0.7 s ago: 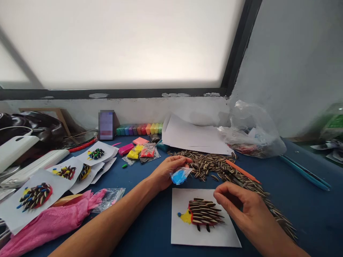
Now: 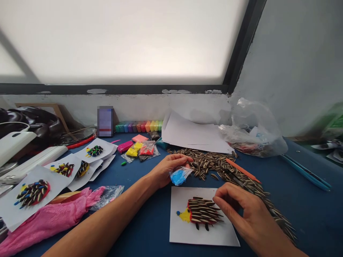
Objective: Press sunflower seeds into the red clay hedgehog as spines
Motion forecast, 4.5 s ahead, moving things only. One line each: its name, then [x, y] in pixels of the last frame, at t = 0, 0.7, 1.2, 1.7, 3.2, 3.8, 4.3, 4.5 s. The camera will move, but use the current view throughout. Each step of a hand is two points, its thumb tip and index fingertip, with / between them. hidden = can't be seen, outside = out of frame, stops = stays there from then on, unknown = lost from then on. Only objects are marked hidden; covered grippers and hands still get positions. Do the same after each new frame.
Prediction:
small plastic bag of blue clay: [180, 176] [180, 176] [180, 176] [180, 176] [215, 189] [216, 187] [215, 185] [214, 184]
left hand: [191, 157]/[193, 160] [190, 157]/[192, 161] [191, 157]/[193, 160] [190, 157]/[192, 160] [217, 189]/[211, 192] [218, 189]/[211, 194] [215, 190]/[212, 190] [214, 190]/[213, 189]
right hand: [215, 196]/[216, 207] [215, 199]/[212, 205] [212, 200]/[204, 203] [212, 198]/[208, 203] [215, 182]/[214, 192] [216, 186]/[217, 197] [214, 190]/[217, 197] [214, 189]/[216, 199]

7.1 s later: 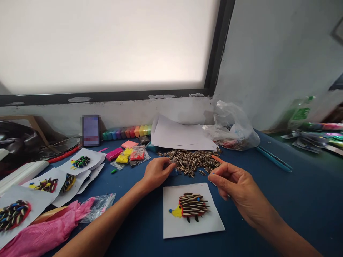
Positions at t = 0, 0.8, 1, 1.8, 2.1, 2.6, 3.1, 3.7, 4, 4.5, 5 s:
small plastic bag of blue clay: [173, 170] [171, 169] [169, 167] [168, 185] [160, 193] [155, 200] stops
left hand: [175, 163]/[170, 171] [176, 162]/[172, 165] [174, 159]/[171, 159] [179, 175]/[179, 176] [179, 175]/[179, 184] [178, 192]/[182, 191] stops
right hand: [207, 174]/[215, 180] [198, 185]/[198, 187] [197, 185]/[202, 192] [198, 183]/[204, 198] [197, 186]/[195, 190] [193, 191]/[191, 196] [190, 192]/[185, 198] [192, 194]/[186, 198] [192, 194]/[185, 198] [193, 194]/[188, 198] [192, 196]/[187, 202]

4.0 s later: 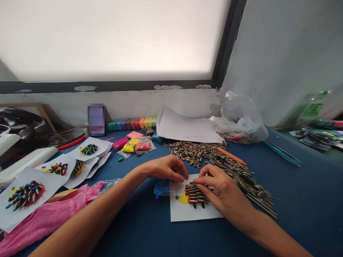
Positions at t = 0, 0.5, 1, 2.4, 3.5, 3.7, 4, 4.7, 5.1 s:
small plastic bag of blue clay: [162, 188] [163, 188] [163, 189] [163, 188] [163, 189] [163, 188] [163, 187] [171, 191] [175, 198]
left hand: [184, 182]/[189, 183] [184, 182]/[188, 183] [184, 183]/[188, 182] [184, 183]/[189, 183] [183, 182]/[189, 182] [184, 182]/[189, 181] [189, 181]/[191, 181] [202, 169]/[191, 181] [210, 175]/[198, 195]
right hand: [199, 183]/[192, 187] [200, 183]/[195, 187] [200, 185]/[195, 190] [200, 183]/[194, 187] [200, 179]/[196, 186] [199, 179]/[196, 184] [200, 177]/[198, 184] [207, 169]/[204, 173] [200, 178]/[203, 180]

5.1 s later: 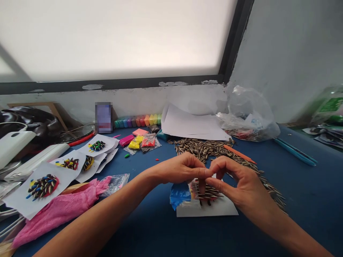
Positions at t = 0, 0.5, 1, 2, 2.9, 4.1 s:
small plastic bag of blue clay: [181, 195] [169, 180] stops
left hand: [217, 173]/[204, 192] [188, 170]/[192, 174] [188, 173]/[192, 176] stops
right hand: [207, 175]/[210, 178] [205, 176]/[203, 182] [204, 176]/[198, 182] [204, 175]/[198, 179] [192, 174]/[193, 182] [202, 177]/[198, 186]

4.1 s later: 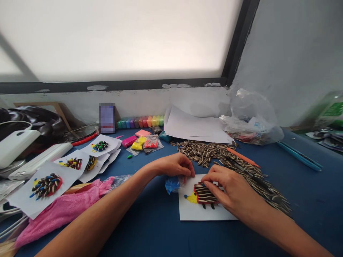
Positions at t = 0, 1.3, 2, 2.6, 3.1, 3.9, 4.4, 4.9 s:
small plastic bag of blue clay: [173, 184] [172, 188] [174, 189] [174, 188] [174, 188] [202, 179] [216, 172] [216, 172]
left hand: [191, 175]/[194, 179] [191, 184]/[194, 185] [194, 184]/[196, 186] [194, 184]/[196, 185] [194, 184]/[195, 185] [212, 154]/[214, 157] [219, 170]/[214, 172] [221, 171]/[215, 172]
right hand: [205, 180]/[201, 189] [217, 175]/[211, 179] [211, 179]/[203, 183] [210, 182]/[201, 186] [211, 181]/[201, 182] [208, 179]/[209, 191] [221, 165]/[218, 176] [220, 166]/[221, 178]

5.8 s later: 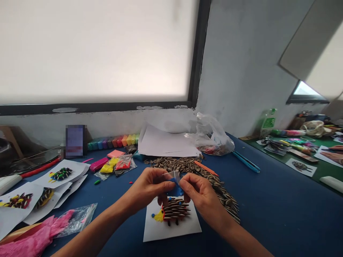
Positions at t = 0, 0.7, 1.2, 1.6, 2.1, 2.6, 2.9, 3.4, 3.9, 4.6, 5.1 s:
small plastic bag of blue clay: [174, 185] [175, 191] [175, 186] [175, 185] [172, 188] [174, 188] [174, 188] [173, 188] [173, 186] [152, 197] [159, 222]
left hand: [180, 186]/[172, 189] [179, 188]/[175, 193] [179, 185]/[173, 192] [177, 189]/[173, 190] [176, 183]/[170, 189] [177, 189]/[173, 180] [178, 192]/[175, 182] [178, 193]/[175, 182] [177, 194]/[175, 182] [169, 173]/[171, 182] [187, 192]/[187, 208]
right hand: [178, 179]/[182, 194] [177, 184]/[180, 195] [179, 189]/[182, 195] [180, 189]/[178, 192] [177, 193]/[171, 188] [178, 192]/[171, 191] [178, 193]/[173, 196] [179, 192]/[175, 196] [181, 191]/[174, 191] [192, 190]/[188, 201] [179, 191]/[173, 195]

